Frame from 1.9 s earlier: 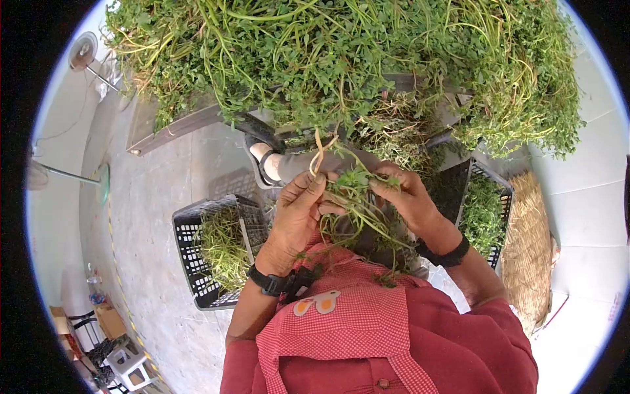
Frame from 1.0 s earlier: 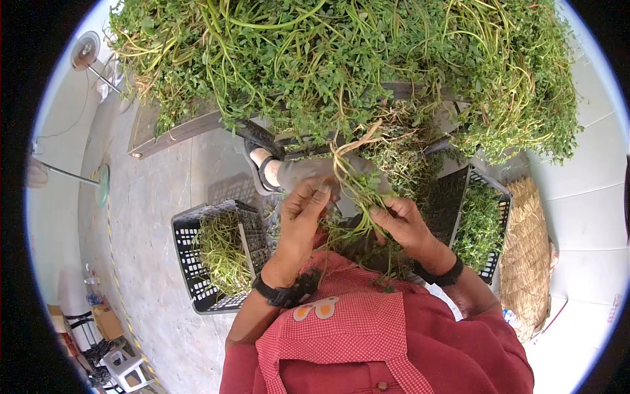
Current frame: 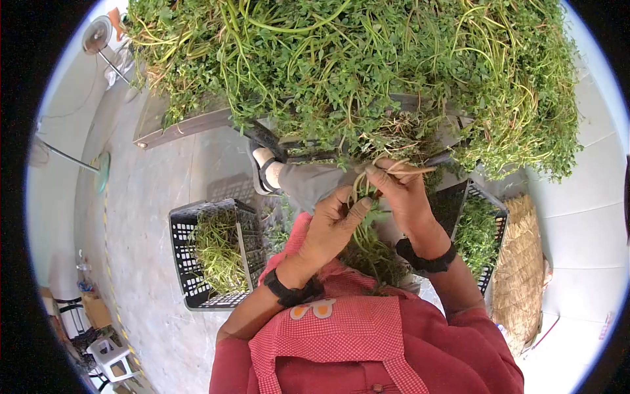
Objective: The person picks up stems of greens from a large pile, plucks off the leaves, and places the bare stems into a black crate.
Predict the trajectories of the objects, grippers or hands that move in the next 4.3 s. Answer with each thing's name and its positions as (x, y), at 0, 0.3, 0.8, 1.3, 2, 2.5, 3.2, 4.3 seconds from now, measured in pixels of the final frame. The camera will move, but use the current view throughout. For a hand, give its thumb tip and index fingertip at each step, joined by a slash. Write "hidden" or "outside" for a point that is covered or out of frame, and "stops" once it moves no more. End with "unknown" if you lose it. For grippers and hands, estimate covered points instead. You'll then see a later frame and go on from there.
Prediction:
bunch of leafy green stems: (365, 215) (370, 212) (378, 216) (381, 219) (379, 219) (366, 226) (372, 217) (366, 219)
left hand: (369, 202)/(370, 195) (360, 199)/(366, 192) (365, 202)/(374, 194) (374, 205)/(380, 192) (348, 189)/(354, 186) (346, 188)/(348, 197) (358, 208)/(356, 200) (357, 203)/(363, 207)
right hand: (371, 170)/(366, 173) (382, 165)/(376, 170) (390, 173)/(378, 170) (386, 176)/(379, 173) (389, 172)/(381, 169) (372, 186)/(369, 183) (383, 165)/(379, 165) (378, 168)/(378, 186)

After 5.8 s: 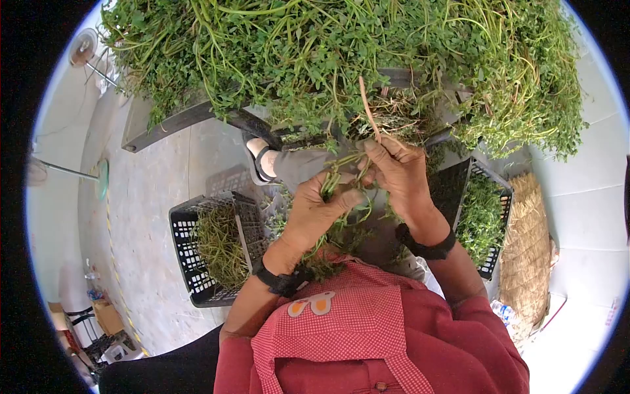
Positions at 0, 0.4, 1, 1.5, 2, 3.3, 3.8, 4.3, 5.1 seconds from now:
bunch of leafy green stems: (341, 197) (343, 201) (307, 217) (300, 219) (312, 242) (319, 196) (329, 226) (326, 236) (320, 224)
pale forked plant root: hidden hidden (395, 130) (340, 184) (471, 138) (367, 168) (386, 133) (407, 91) (423, 116)
left hand: (354, 188)/(355, 178) (347, 188)/(351, 177) (291, 164)/(294, 175) (259, 155)/(262, 167) (294, 169)/(306, 188) (336, 201)/(351, 195) (342, 173)/(347, 169) (333, 179)/(343, 180) (321, 182)/(332, 180)
right hand: (369, 144)/(360, 147) (362, 160)/(359, 154) (397, 144)/(389, 159) (342, 204)/(345, 207) (439, 155)/(423, 152) (351, 177)/(348, 169) (359, 285)/(363, 255) (410, 107)/(395, 136) (429, 126)/(413, 128)

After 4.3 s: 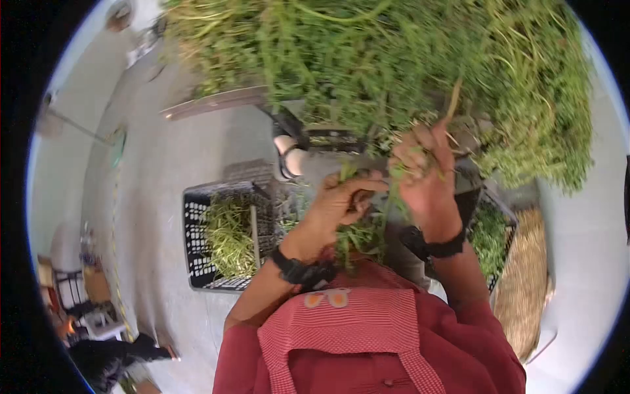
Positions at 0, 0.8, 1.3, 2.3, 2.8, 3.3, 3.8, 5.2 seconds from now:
bunch of leafy green stems: (359, 227) (353, 217) (362, 230) (364, 217) (356, 234) (364, 236) (378, 203) (373, 205)
pale forked plant root: (448, 113) (453, 137) (387, 168) hidden hidden hidden hidden hidden
left hand: (372, 178)/(378, 181) (361, 179)/(368, 180) (376, 194)/(382, 196) (369, 164)/(376, 166) (381, 188)/(386, 201) (364, 175)/(370, 190) (334, 136)/(347, 148) (345, 155)/(360, 161)
right hand: (448, 126)/(433, 148) (457, 146)/(444, 146) (388, 173)/(377, 170) (379, 188)/(383, 174) (415, 145)/(407, 142) (415, 154)/(420, 166) (442, 159)/(432, 159) (441, 179)/(430, 175)

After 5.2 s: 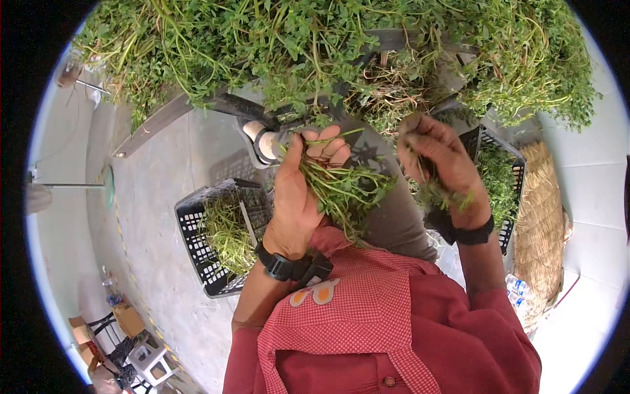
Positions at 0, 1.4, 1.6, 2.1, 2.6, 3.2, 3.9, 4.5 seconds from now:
bunch of leafy green stems: (340, 187) (361, 215) (356, 211) (351, 194) (353, 188) (344, 179) (373, 179) (366, 165)
left hand: (292, 137)/(310, 139) (344, 142)/(353, 164) (326, 139)/(342, 150) (306, 135)/(324, 144) (310, 138)/(326, 154) (287, 131)/(302, 143) (320, 136)/(344, 153) (318, 138)/(350, 148)
right hand: (417, 139)/(402, 136) (392, 168)/(398, 163) (479, 157)/(483, 154) (425, 181)/(424, 156) (373, 165)/(380, 154) (404, 163)/(411, 126) (391, 157)/(388, 163) (389, 182)/(398, 190)

